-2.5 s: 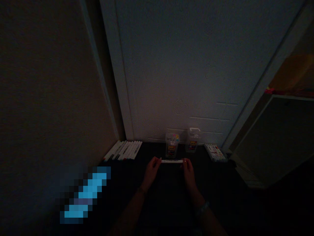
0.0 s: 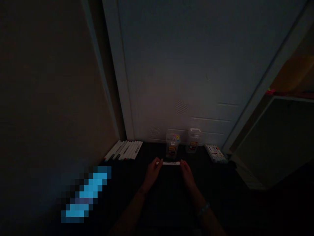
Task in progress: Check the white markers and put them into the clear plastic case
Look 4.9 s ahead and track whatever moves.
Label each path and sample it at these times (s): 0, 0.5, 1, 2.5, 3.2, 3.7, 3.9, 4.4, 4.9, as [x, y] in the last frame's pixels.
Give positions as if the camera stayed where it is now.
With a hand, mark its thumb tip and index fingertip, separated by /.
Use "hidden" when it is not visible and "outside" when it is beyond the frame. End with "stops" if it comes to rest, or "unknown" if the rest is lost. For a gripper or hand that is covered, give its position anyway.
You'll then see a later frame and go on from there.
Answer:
left hand: [163, 161]/[162, 166] [163, 162]/[163, 166] [163, 162]/[164, 166] [158, 159]/[158, 154] [159, 159]/[159, 165] [157, 158]/[157, 167] [158, 158]/[159, 165] [159, 160]/[161, 160] [165, 164]/[161, 164]
right hand: [182, 162]/[178, 164] [182, 162]/[179, 164] [178, 163]/[177, 163] [183, 161]/[181, 155] [185, 160]/[182, 162] [185, 160]/[182, 165] [184, 161]/[182, 163] [182, 162]/[179, 162] [176, 165]/[176, 164]

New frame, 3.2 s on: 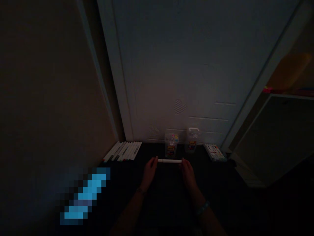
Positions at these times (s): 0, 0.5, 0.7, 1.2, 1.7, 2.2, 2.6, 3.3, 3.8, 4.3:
left hand: [158, 159]/[158, 165] [156, 158]/[157, 168] [157, 158]/[158, 165] [159, 160]/[161, 160] [164, 164]/[161, 164] [160, 162]/[160, 162] [161, 162]/[161, 163] [165, 165]/[161, 165] [163, 163]/[162, 164] [165, 165]/[162, 165]
right hand: [184, 160]/[181, 162] [184, 160]/[181, 164] [183, 160]/[181, 163] [181, 162]/[178, 162] [175, 165]/[176, 163] stops

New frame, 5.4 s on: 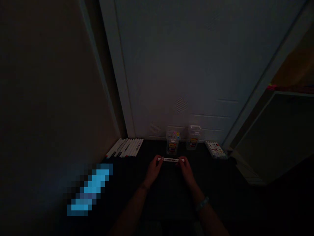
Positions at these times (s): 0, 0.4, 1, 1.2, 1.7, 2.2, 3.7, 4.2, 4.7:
right hand: [181, 159]/[179, 160] [180, 159]/[179, 159] [175, 163]/[177, 163] [175, 162]/[177, 163] [176, 162]/[176, 163] [180, 160]/[177, 160] [183, 157]/[180, 159] stops

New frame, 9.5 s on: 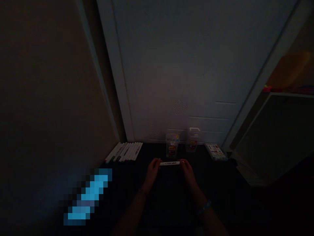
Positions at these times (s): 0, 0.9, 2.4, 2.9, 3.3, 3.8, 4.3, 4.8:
white marker: [170, 163] [170, 163] [171, 161] [166, 166] [174, 172] [165, 165] [170, 164] [170, 168]
left hand: [161, 160]/[163, 162] [160, 159]/[162, 161] [161, 160]/[162, 160] [162, 161]/[163, 158] [176, 176]/[178, 170] [165, 163]/[164, 163] [162, 160]/[162, 163] [168, 168]/[169, 169]
right hand: [182, 161]/[179, 161] [181, 161]/[179, 163] [184, 160]/[181, 159] [170, 173]/[168, 168] [171, 173]/[167, 170] [170, 172]/[168, 167] [175, 167]/[174, 163] [172, 172]/[172, 168]

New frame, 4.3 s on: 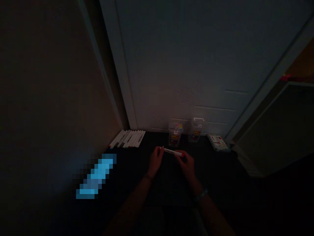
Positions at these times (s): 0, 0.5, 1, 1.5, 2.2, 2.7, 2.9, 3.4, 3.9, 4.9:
white marker: [172, 152] [172, 156] [175, 150] [174, 150] [173, 150] [168, 151] [164, 151] [174, 156] [172, 149] [183, 146]
left hand: [164, 148]/[164, 151] [170, 155]/[170, 156] [164, 148]/[166, 154] [164, 148]/[165, 150] [163, 147]/[165, 151] [170, 152]/[172, 149] [166, 149]/[170, 154] [173, 155]/[177, 163] [171, 152]/[172, 153] [165, 148]/[169, 150]
right hand: [177, 156]/[176, 152] [173, 159]/[173, 155] [183, 150]/[182, 148] [182, 150]/[180, 149] [182, 150]/[181, 152] [178, 152]/[177, 155] [181, 151]/[177, 151] [181, 151]/[178, 149] [188, 149]/[187, 146] [200, 143]/[202, 139]

